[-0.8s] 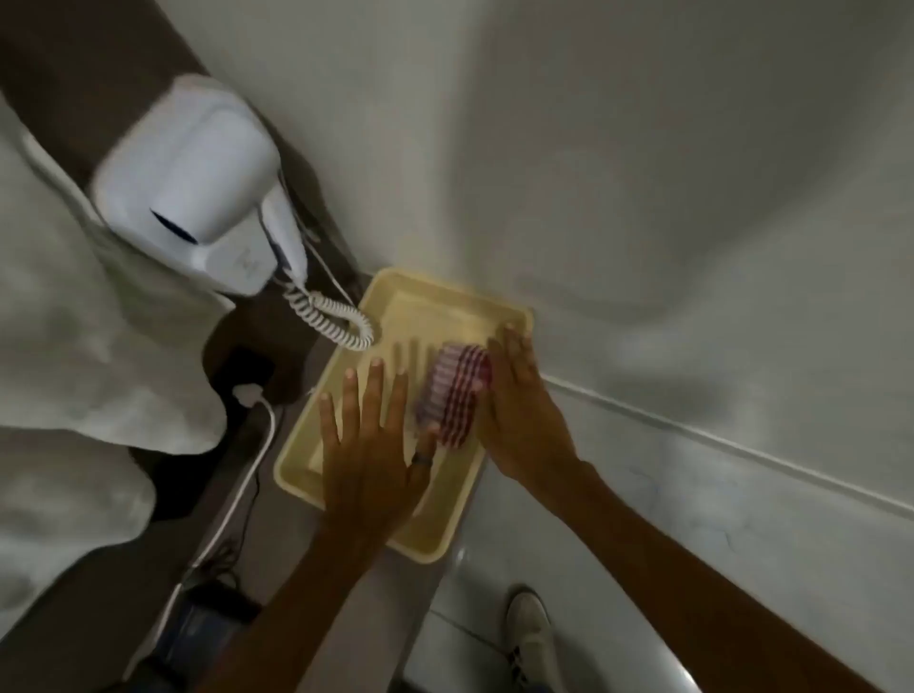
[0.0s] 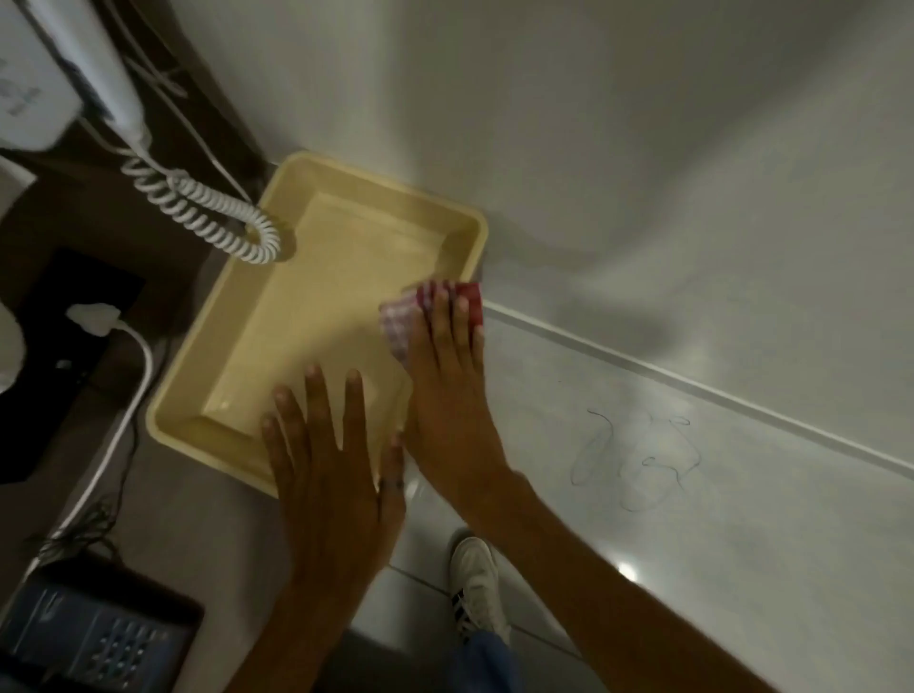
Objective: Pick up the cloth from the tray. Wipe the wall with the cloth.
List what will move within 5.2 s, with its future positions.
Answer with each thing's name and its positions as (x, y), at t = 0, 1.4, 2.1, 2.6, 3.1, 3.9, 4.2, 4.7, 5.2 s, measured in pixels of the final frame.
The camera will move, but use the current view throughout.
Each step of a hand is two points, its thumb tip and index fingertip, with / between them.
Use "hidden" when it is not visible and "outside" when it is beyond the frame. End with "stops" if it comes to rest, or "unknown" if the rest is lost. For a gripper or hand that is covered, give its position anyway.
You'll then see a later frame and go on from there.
red and white checkered cloth: (433, 323) (679, 461) (667, 422) (625, 501) (663, 454) (637, 430) (650, 425) (614, 410) (594, 442)
left hand: (389, 436)/(340, 378) (553, 455)/(545, 427) stops
right hand: (397, 388)/(426, 304) (662, 473)/(673, 444) (646, 425)/(662, 400) (620, 530)/(614, 498) (643, 464)/(654, 436) (617, 439)/(633, 413) (623, 424)/(643, 403) (591, 414)/(606, 390) (578, 460)/(587, 430)

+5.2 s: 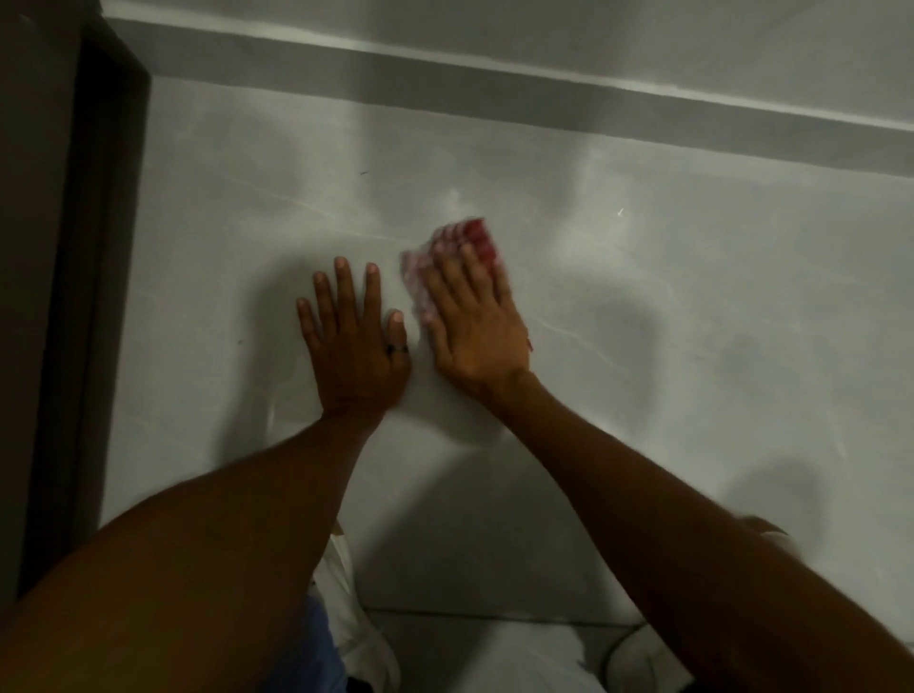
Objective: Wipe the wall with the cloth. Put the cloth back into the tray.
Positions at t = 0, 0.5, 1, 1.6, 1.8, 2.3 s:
red and white checkered cloth: (451, 264) (460, 373) (521, 279) (513, 207) (525, 302) hidden
right hand: (430, 306)/(437, 250) (458, 423)/(435, 377) (498, 319)/(500, 264) (485, 255)/(486, 179) (508, 342)/(493, 274) unknown

